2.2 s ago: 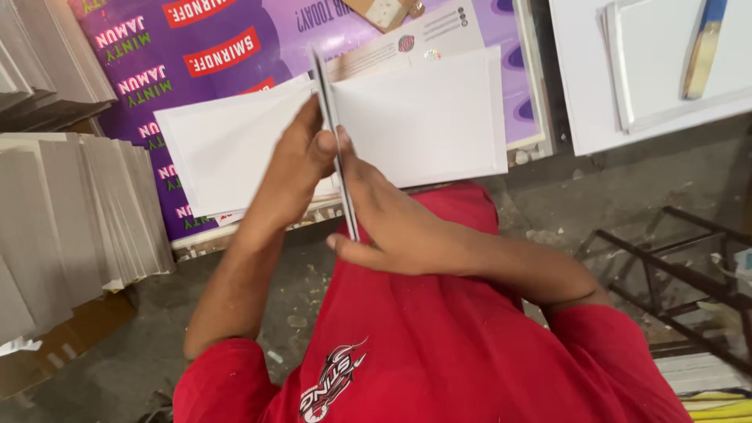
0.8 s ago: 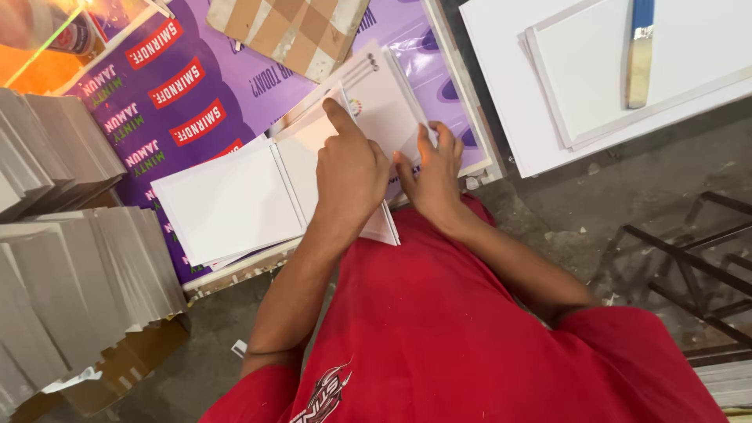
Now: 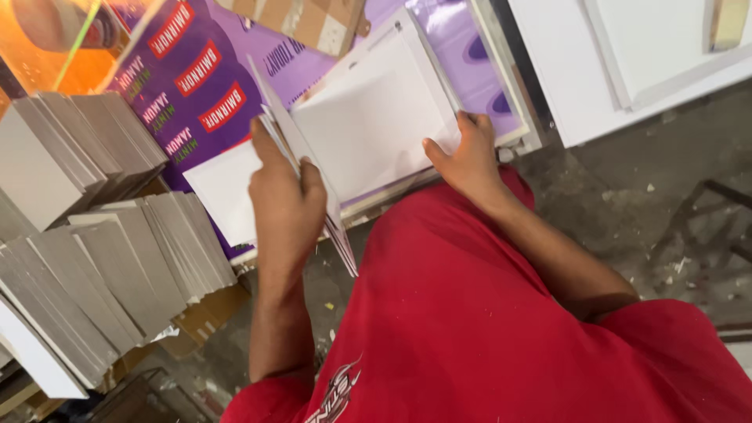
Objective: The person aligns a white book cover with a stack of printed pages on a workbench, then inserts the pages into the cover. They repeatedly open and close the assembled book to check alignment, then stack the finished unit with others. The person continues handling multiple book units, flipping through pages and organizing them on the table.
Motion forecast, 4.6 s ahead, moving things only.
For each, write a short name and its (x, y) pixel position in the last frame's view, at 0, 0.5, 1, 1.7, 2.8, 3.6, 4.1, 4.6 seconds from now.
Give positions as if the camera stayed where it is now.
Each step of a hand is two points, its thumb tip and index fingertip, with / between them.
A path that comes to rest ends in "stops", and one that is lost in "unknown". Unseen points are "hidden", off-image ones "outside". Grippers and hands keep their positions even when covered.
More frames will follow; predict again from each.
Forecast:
stack of white printed book covers: (308, 153) (294, 170) (281, 180) (293, 158) (290, 164) (302, 150) (295, 155) (297, 154)
left hand: (304, 162)/(252, 119) (331, 160)/(281, 122) (335, 173)/(282, 125) (307, 173)/(243, 129) (351, 173)/(273, 128) (284, 189)/(245, 178) (282, 187)/(248, 180) (288, 182)/(258, 168)
right hand: (426, 142)/(462, 107) (373, 219)/(351, 212) (396, 137)/(431, 99) (380, 201)/(368, 172) (361, 235)/(340, 203) (396, 168)/(411, 121) (349, 199)/(359, 129) (416, 112)/(451, 70)

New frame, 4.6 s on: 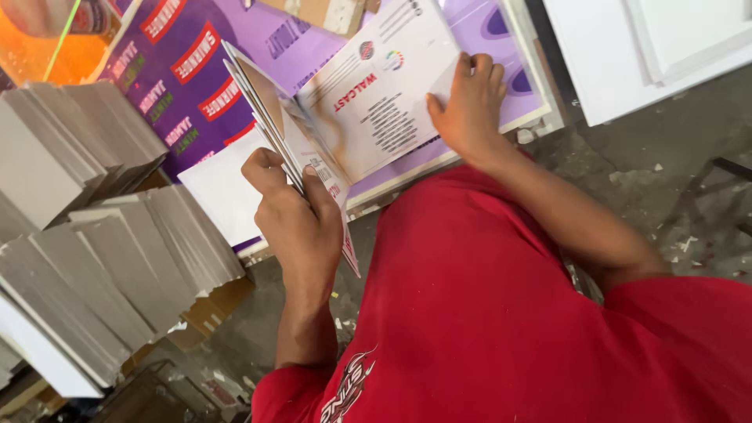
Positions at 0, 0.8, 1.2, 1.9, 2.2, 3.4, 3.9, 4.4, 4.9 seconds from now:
stack of white printed book covers: (311, 143) (309, 151) (282, 162) (278, 180) (276, 188) (280, 194) (283, 169) (292, 161) (288, 169)
left hand: (307, 170)/(276, 157) (317, 144)/(266, 100) (315, 144)/(296, 101) (307, 177)/(276, 141) (288, 173)/(262, 143) (294, 166)/(264, 131) (257, 167)/(208, 139) (271, 149)/(238, 120) (286, 156)/(270, 125)
right hand: (429, 94)/(464, 48) (387, 165)/(362, 144) (403, 133)/(424, 94) (372, 182)/(367, 148) (392, 154)/(412, 113) (398, 139)/(408, 107) (380, 162)/(365, 127) (345, 254)/(300, 192) (408, 134)/(434, 85)

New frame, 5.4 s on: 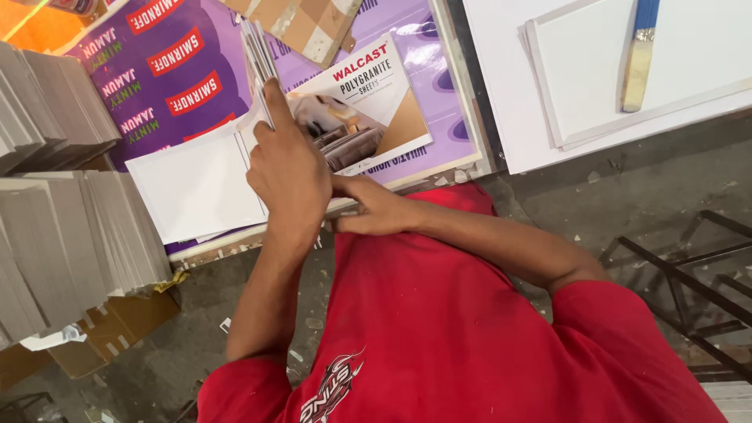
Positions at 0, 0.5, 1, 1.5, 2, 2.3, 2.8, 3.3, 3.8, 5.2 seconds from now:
stack of white printed book covers: (268, 153) (283, 156) (301, 138) (311, 139) (301, 139) (304, 134) (319, 137) (323, 138) (317, 134) (305, 128)
left hand: (302, 132)/(271, 83) (303, 147)/(287, 100) (299, 143)/(270, 100) (299, 150)/(262, 101) (300, 152)/(264, 105) (305, 146)/(261, 106) (305, 151)/(251, 102) (298, 145)/(253, 105) (297, 146)/(253, 107) (300, 137)/(257, 97)
right hand: (334, 227)/(307, 194) (403, 148)/(428, 117) (340, 244)/(312, 174) (391, 144)/(428, 104) (367, 179)/(379, 129) (336, 240)/(311, 162) (341, 230)/(311, 172) (409, 133)/(435, 93) (330, 224)/(316, 149) (338, 225)/(319, 161)

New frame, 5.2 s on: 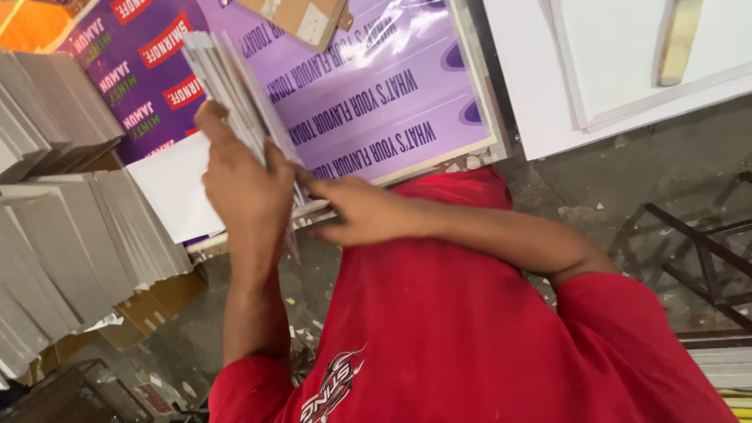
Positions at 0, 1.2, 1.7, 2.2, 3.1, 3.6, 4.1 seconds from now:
stack of white printed book covers: (253, 141) (175, 179) (333, 47) stops
thin stack of white book covers: (652, 56) (652, 56) (652, 56) outside outside outside outside
blue-handled flat knife: (680, 38) (680, 38) (680, 38) outside outside hidden outside
left hand: (266, 142)/(212, 106) (362, 82)/(334, 51) (501, 43)/(473, 39) outside outside outside (531, 31)/(483, 28)
right hand: (318, 228)/(293, 163) (452, 170)/(459, 155) (583, 44)/outside outside outside outside outside

